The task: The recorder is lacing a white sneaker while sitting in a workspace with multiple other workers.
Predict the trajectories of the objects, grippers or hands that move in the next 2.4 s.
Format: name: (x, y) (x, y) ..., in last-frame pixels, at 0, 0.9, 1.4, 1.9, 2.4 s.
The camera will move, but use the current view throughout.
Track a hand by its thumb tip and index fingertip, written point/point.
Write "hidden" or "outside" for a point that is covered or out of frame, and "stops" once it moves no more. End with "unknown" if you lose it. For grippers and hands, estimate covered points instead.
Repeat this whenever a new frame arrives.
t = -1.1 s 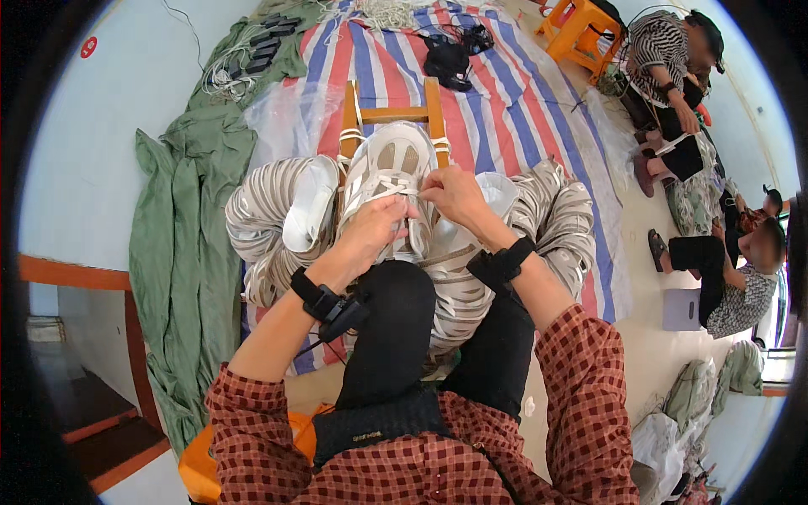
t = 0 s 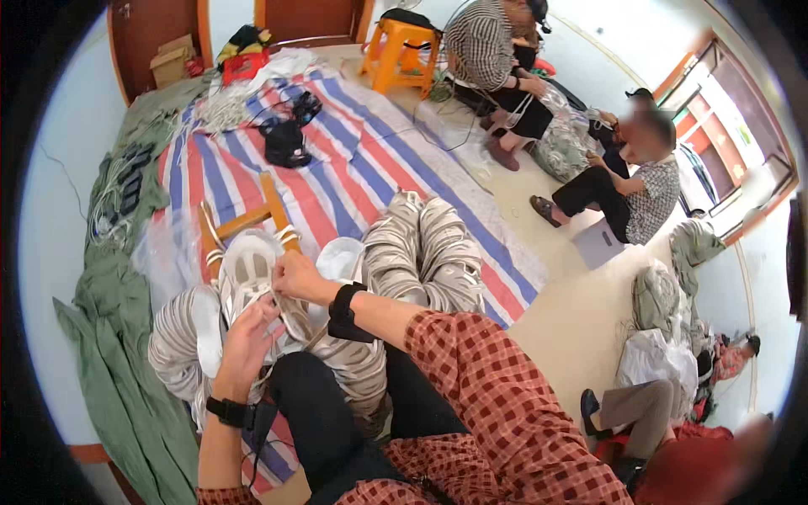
white and beige sneaker upper: (256, 288) (260, 304) (265, 300) (261, 298) (260, 283)
white shoelace: (259, 292) (238, 289) (247, 279) (264, 291) (255, 275)
left hand: (258, 308)/(268, 310) (225, 304)/(224, 303) (240, 291)/(234, 289) (238, 315)/(237, 307) (239, 290)/(239, 282)
right hand: (278, 285)/(281, 281) (246, 272)/(257, 271) (246, 270)/(256, 269) (298, 324)/(296, 313) (275, 299)/(276, 294)

